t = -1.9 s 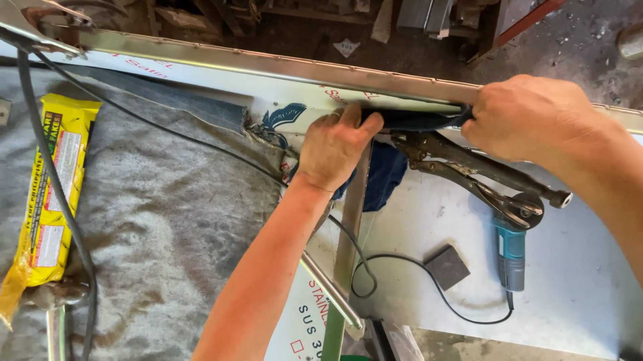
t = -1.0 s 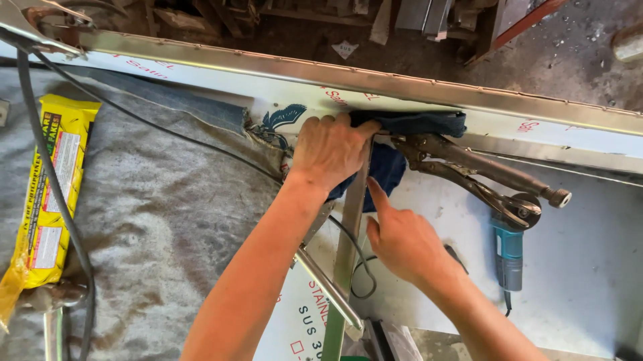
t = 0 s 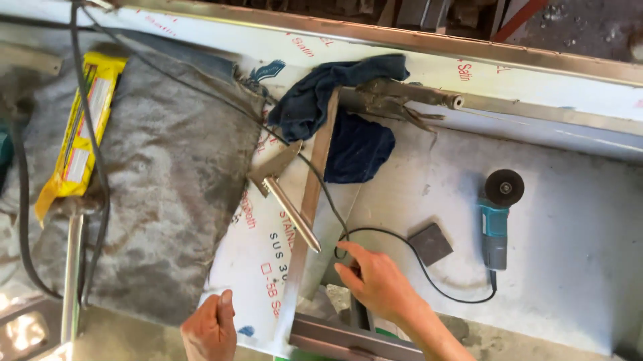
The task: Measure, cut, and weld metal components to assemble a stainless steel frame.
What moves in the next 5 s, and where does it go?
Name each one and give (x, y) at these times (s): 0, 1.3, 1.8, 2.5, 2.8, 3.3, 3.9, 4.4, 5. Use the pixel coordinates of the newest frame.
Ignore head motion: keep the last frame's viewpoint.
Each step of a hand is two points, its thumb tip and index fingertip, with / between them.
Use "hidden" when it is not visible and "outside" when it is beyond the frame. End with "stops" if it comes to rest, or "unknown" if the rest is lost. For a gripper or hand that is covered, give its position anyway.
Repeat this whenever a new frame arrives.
black electrode holder with welding rod: hidden hidden hidden (388, 292) (390, 260) (390, 232) (388, 231) stops
left hand: (230, 288)/(224, 309) outside unknown
right hand: (339, 269)/(340, 245) (226, 283)/(234, 261) outside/(203, 310) (385, 309)/(374, 268) (385, 272)/(377, 244) (380, 244)/(371, 227) (376, 246)/(364, 228) stops

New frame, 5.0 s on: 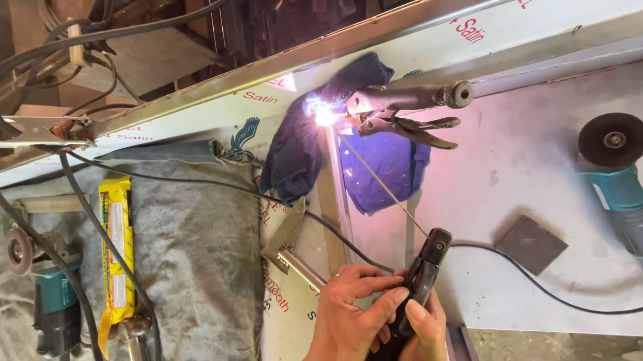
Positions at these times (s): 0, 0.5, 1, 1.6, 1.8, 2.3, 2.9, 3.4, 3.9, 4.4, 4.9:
dark blue-gray rag: (301, 125) (301, 125) (301, 125) (301, 125) (301, 125) (301, 125) (300, 114) (277, 143) (277, 143) (318, 122) (309, 125)
black electrode holder with welding rod: (420, 281) (429, 290) (425, 290) (426, 293) (470, 330) (540, 340) outside (624, 349) outside outside outside
left hand: (399, 294)/(398, 279) (409, 305)/(407, 286) (407, 303)/(404, 285) (399, 312)/(398, 293) (381, 322)/(378, 301) (309, 304)/(308, 297) (289, 143)/(302, 129) (285, 293)/(314, 250) (296, 201)/(296, 183) (326, 139)/(337, 139) (323, 143)/(335, 136)
right hand: (417, 305)/(401, 274) (426, 313)/(411, 282) (422, 313)/(407, 280) (421, 322)/(412, 285) (463, 342)/(437, 310) unknown

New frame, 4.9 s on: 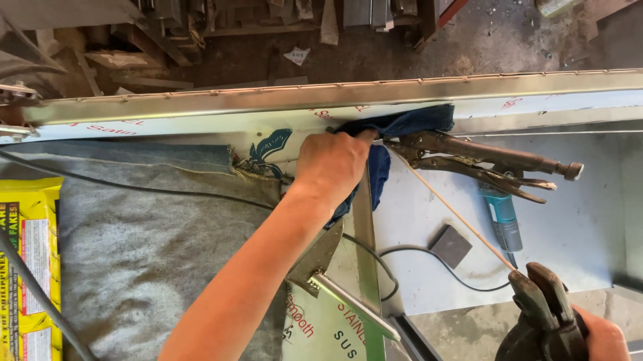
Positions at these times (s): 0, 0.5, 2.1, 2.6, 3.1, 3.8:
black electrode holder with welding rod: (545, 319) (542, 310) (625, 295) (607, 292) (578, 285) (563, 274)
left hand: (353, 147)/(361, 141) (356, 148)/(372, 131) (359, 137)/(376, 136) (392, 180)/(391, 176) (518, 321)/(522, 299) (510, 314)/(515, 290)
right hand: (552, 329)/(551, 305) (542, 338)/(539, 302) (598, 261)/(613, 259) unknown

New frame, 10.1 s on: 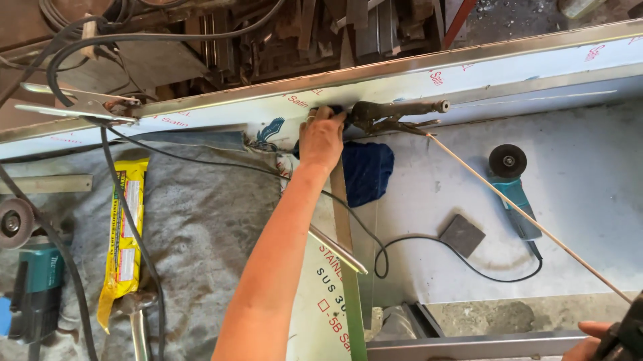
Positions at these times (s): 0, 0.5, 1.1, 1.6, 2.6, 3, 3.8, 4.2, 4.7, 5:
dark blue-gray rag: (330, 115) (308, 154) (271, 175) stops
black electrode holder with welding rod: hidden (623, 321) outside outside outside outside outside hidden hidden hidden
dark locking pliers: (394, 115) (394, 115) (394, 115) (394, 115) (394, 115) (394, 115) (394, 115) (394, 115) (390, 131) (388, 132)
left hand: (340, 126)/(347, 115) (301, 139)/(304, 140) (353, 316)/(355, 309) outside outside outside outside (359, 270)/(363, 255) (392, 125)/(404, 119) (387, 126)/(404, 117)

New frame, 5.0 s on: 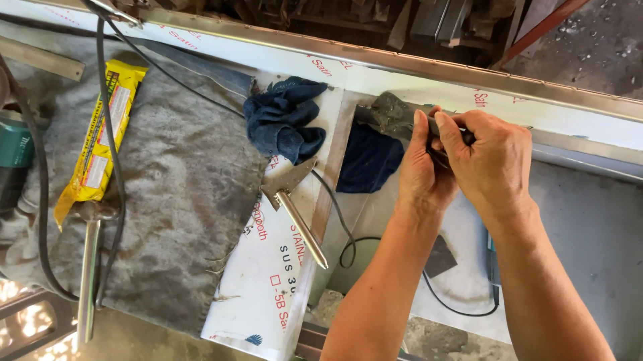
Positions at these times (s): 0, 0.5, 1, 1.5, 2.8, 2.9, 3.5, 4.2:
dark locking pliers: (414, 120) (417, 157) (236, 241) (202, 210) (195, 222) stops
steel chipping hammer with pointed flat head: (294, 216) (294, 216) (282, 224) (326, 208) (363, 165) (364, 169) (318, 178) (249, 203)
left hand: (415, 115)/(437, 111) (402, 204)/(426, 212) (225, 251)/(244, 247) (203, 232)/(174, 214) (206, 229)/(178, 217) (206, 229)/(177, 217) (205, 231)/(176, 217) (189, 240)/(167, 227)
right hand: (440, 115)/(447, 121) (482, 173)/(474, 184) (281, 269)/(291, 279) (296, 235)/(310, 229) (355, 142)/(357, 136) (357, 142)/(358, 137) (322, 192)/(327, 178) (464, 282)/(485, 282)

